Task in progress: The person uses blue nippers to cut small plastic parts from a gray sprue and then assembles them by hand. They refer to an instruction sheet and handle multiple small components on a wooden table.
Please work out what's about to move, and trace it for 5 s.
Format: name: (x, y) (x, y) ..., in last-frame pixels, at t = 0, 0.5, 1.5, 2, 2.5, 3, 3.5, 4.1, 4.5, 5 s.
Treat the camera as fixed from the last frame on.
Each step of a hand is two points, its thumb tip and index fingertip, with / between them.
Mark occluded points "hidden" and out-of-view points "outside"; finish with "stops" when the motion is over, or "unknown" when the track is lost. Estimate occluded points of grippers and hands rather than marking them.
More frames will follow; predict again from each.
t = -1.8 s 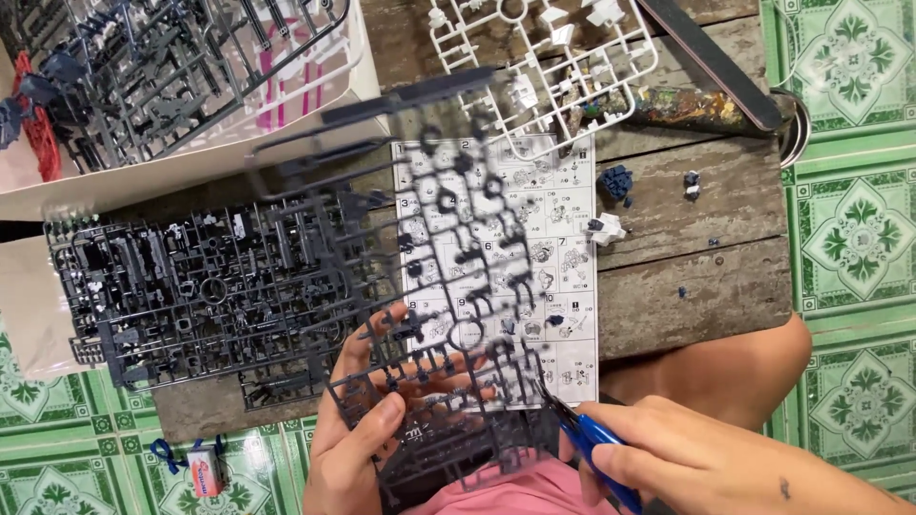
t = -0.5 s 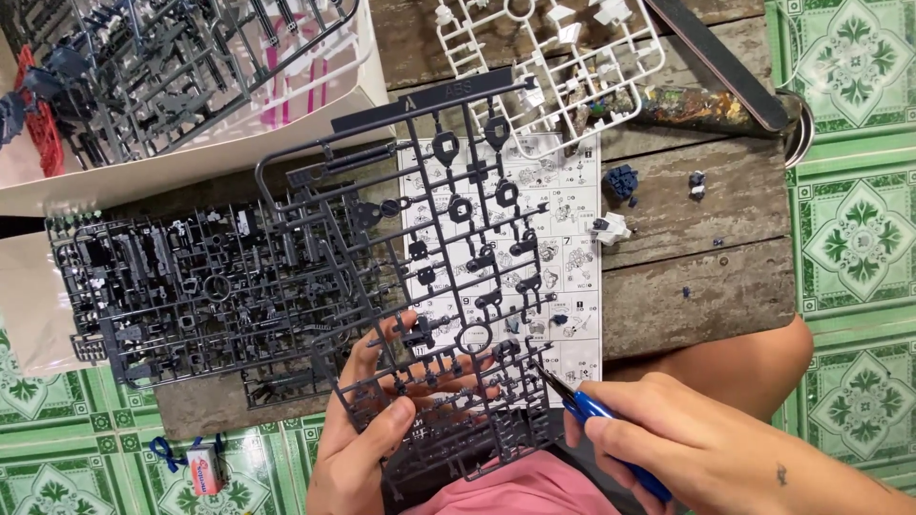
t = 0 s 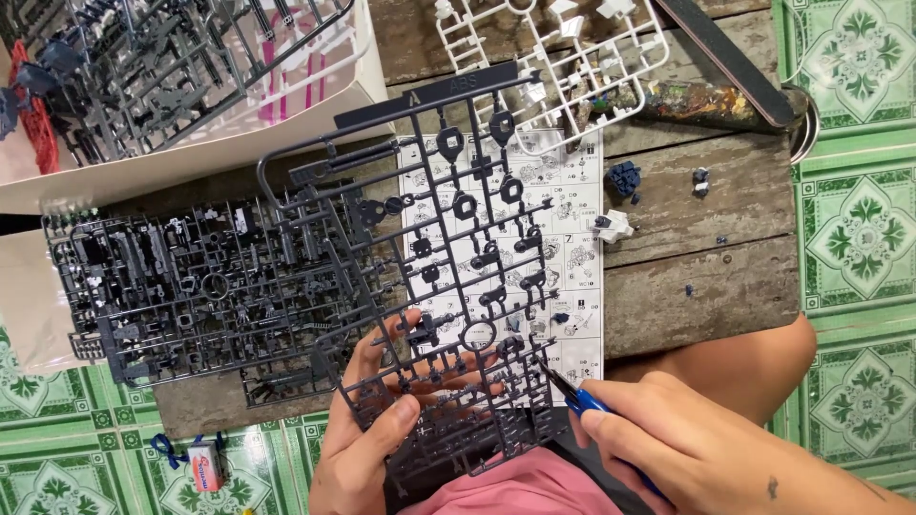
gray sprue labeled A: (425, 290) (395, 287) (369, 289) (370, 289) (456, 269) (502, 255) (512, 251) (507, 258) (459, 261) (460, 277)
blue nippers: (590, 413) (589, 449) (578, 436) (573, 436) (617, 402) (609, 376) (606, 370) (611, 382) (651, 317) (655, 290)
left hand: (415, 391)/(414, 317) (397, 388)/(379, 307) (397, 395)/(378, 338) (393, 391)/(372, 338) (402, 366)/(426, 289) (422, 338)/(475, 265) (429, 328)/(479, 258) (422, 329)/(473, 261) (385, 346)/(426, 269) (389, 370)/(426, 286)
right hand: (582, 414)/(638, 483) outside/(607, 439) (581, 402)/(541, 460) (578, 406)/(542, 458) (602, 430)/(578, 382) (598, 396)/(636, 403) (603, 387)/(672, 406) (604, 404)/(656, 405) (636, 344)/(632, 285) (621, 353)/(621, 321)

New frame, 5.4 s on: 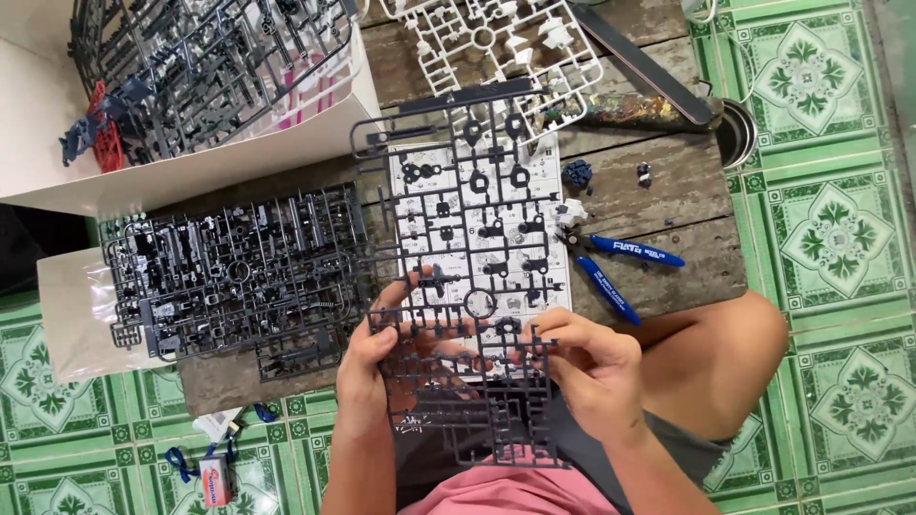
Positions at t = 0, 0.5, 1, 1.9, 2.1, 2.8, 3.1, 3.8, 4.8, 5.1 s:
gray sprue labeled A: (458, 272) (455, 275) (454, 279) (460, 288) (469, 292) (373, 273) (385, 269) (408, 273) (439, 284) (457, 295)
small gray model part: hidden hidden hidden hidden hidden (529, 325) (529, 282) hidden hidden hidden
left hand: (399, 333)/(423, 276) (394, 336)/(411, 283) (396, 338)/(413, 286) (396, 350)/(409, 300) (401, 350)/(417, 300) (326, 353)/(345, 297) (333, 349)/(341, 296) (351, 349)/(367, 297) (377, 346)/(392, 299) (394, 347)/(415, 304)
right hand: (537, 358)/(534, 346) (544, 363)/(538, 351) (526, 366)/(520, 362) (532, 368)/(523, 359) (536, 380)/(536, 366) (528, 326)/(531, 321) (538, 290)/(534, 278) (527, 309)/(500, 301) (527, 382)/(516, 376) (529, 390)/(517, 389)

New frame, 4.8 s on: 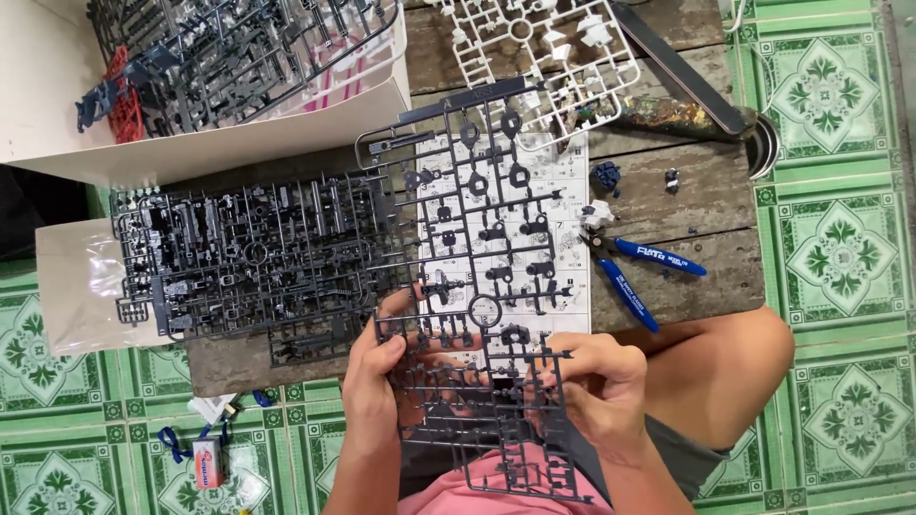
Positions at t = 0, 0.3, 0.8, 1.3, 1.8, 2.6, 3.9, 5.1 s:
gray sprue labeled A: (465, 282) (483, 293) (475, 358) (449, 359) (385, 345) (117, 271) (105, 33) (105, 33)
small dark gray model part: hidden hidden hidden hidden (501, 404) (519, 301) (528, 306) hidden
left hand: (398, 340)/(412, 293) (416, 342)/(435, 300) (397, 387)/(429, 355) (371, 391)/(388, 354) (326, 400)/(336, 356) (121, 356)/(99, 293) (44, 140)/(58, 143) (592, 240)/(605, 257)
right hand: (557, 387)/(544, 380) (557, 394)/(543, 392) (521, 453)/(520, 462) (506, 466)/(499, 451) (500, 407)/(512, 407) (528, 308)/(530, 294) (710, 228)/(701, 208) (660, 270)/(664, 259)

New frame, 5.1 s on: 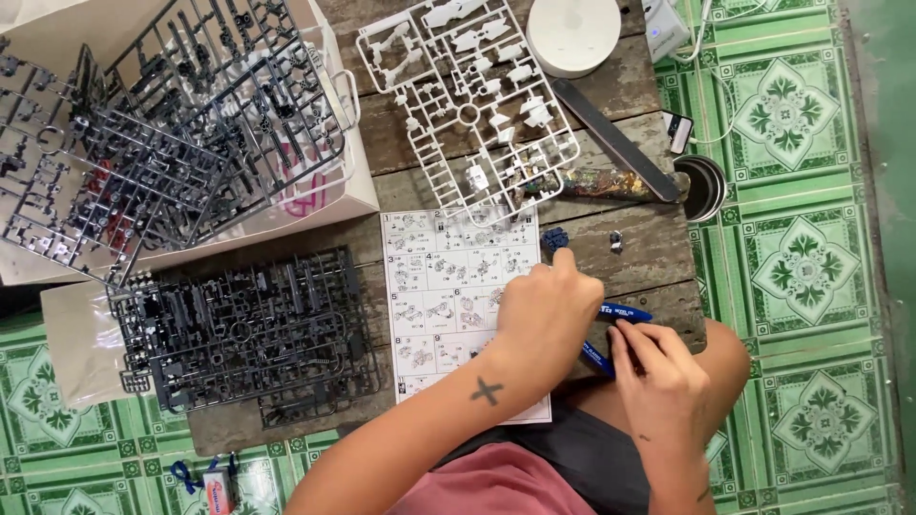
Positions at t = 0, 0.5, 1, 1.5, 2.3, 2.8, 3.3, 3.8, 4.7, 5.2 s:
dark blue model subassembly: (554, 240) (554, 240) (554, 240) (554, 240) (554, 240) (550, 248) (473, 341) (469, 357) (465, 413) (489, 426)
small gray model part: hidden hidden hidden hidden hidden hidden hidden (509, 342) (506, 419) (509, 434)
left hand: (556, 299)/(567, 318) (550, 297)/(565, 293) (542, 322)/(527, 332) (519, 328)/(516, 320) (539, 314)/(564, 285) (514, 285)/(560, 240) (468, 343)/(477, 328) (462, 370)/(474, 336) (453, 416)/(467, 397) (479, 432)/(495, 406)
right hand: (617, 330)/(619, 320) (616, 330)/(617, 331) (588, 296)/(588, 288) (576, 295)/(581, 296) (757, 373)/(761, 380) (787, 350)/(790, 341) (561, 365)/(561, 357) (514, 348)/(515, 338) (514, 428)/(518, 430) (513, 438)/(517, 438)

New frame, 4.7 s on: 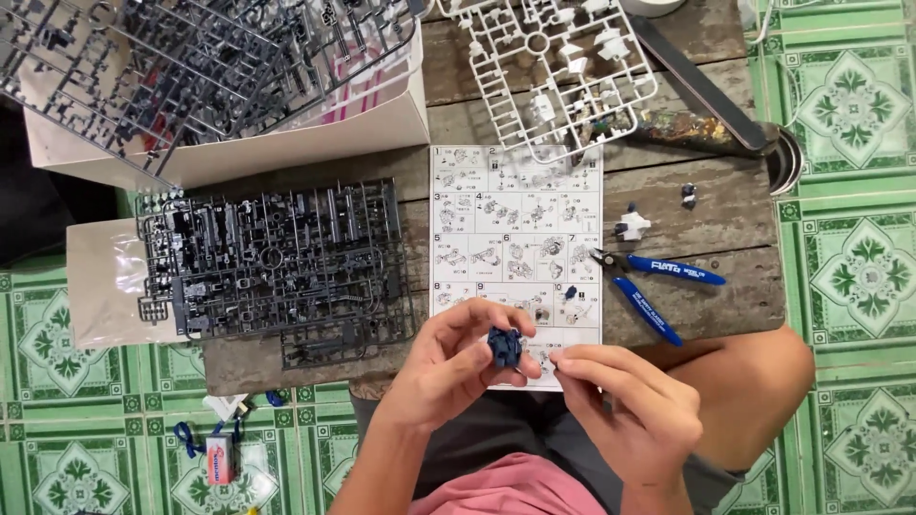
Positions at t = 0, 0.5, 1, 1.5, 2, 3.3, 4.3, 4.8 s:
dark blue model subassembly: (504, 346) (531, 364) (534, 371) (535, 377) (534, 381) (539, 359) (539, 348) (539, 335)
small gray model part: (551, 358) (555, 372) (553, 372) (552, 376) (552, 380) hidden hidden hidden
left hand: (491, 347)/(506, 333) (518, 371)/(538, 345) (524, 376)/(544, 355) (527, 381)/(547, 355) (525, 388)/(545, 366) (545, 369)/(546, 334) (534, 349)/(549, 342) (540, 345)/(547, 323)
right hand: (561, 368)/(565, 370) (559, 377)/(565, 377) (555, 380)/(561, 381) (551, 386)/(561, 388) (557, 383)/(559, 393) (564, 370)/(568, 369) (555, 356)/(562, 360) (569, 338)/(567, 346)

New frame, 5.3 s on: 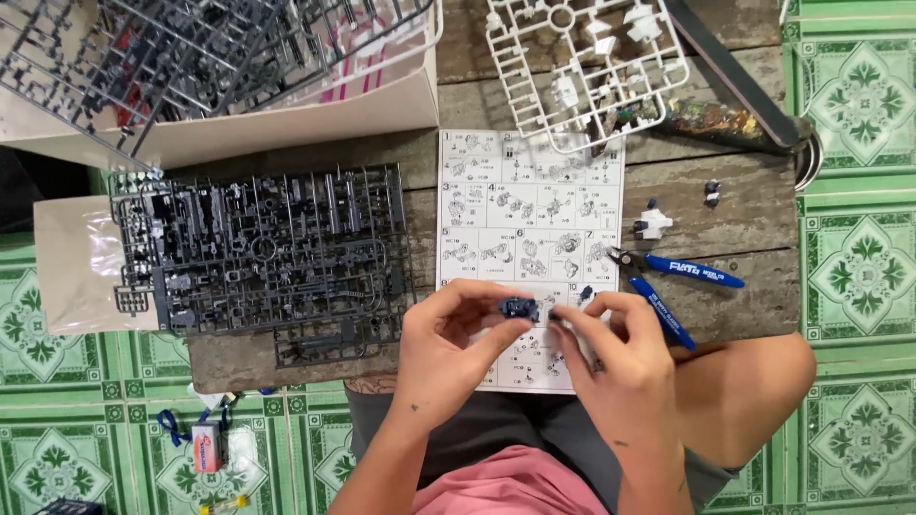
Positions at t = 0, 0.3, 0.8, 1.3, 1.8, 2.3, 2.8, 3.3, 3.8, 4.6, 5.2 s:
dark blue model subassembly: (520, 308) (526, 330) (543, 351) (551, 345) (552, 348) (551, 337) (551, 337) (552, 333) (546, 324) (551, 328) (558, 334)
small dark gray model part: (554, 313) (566, 328) (574, 353) (573, 352) hidden hidden hidden hidden hidden hidden hidden
left hand: (530, 326)/(517, 300) (538, 352)/(523, 317) (553, 377)/(537, 337) (552, 367)/(551, 330) (555, 368)/(549, 331) (553, 353)/(557, 323) (556, 349)/(574, 339) (556, 346)/(566, 345) (553, 337)/(559, 349) (553, 340)/(563, 319) (555, 343)/(569, 324)
right hand: (560, 326)/(560, 305) (574, 336)/(573, 335) (581, 364)/(591, 364) (578, 358)/(586, 357) (577, 360)/(580, 355) (570, 353)/(573, 348) (569, 355)/(571, 350) (569, 352)/(574, 347) (565, 342)/(569, 339) (576, 341)/(576, 317) (583, 342)/(584, 331)

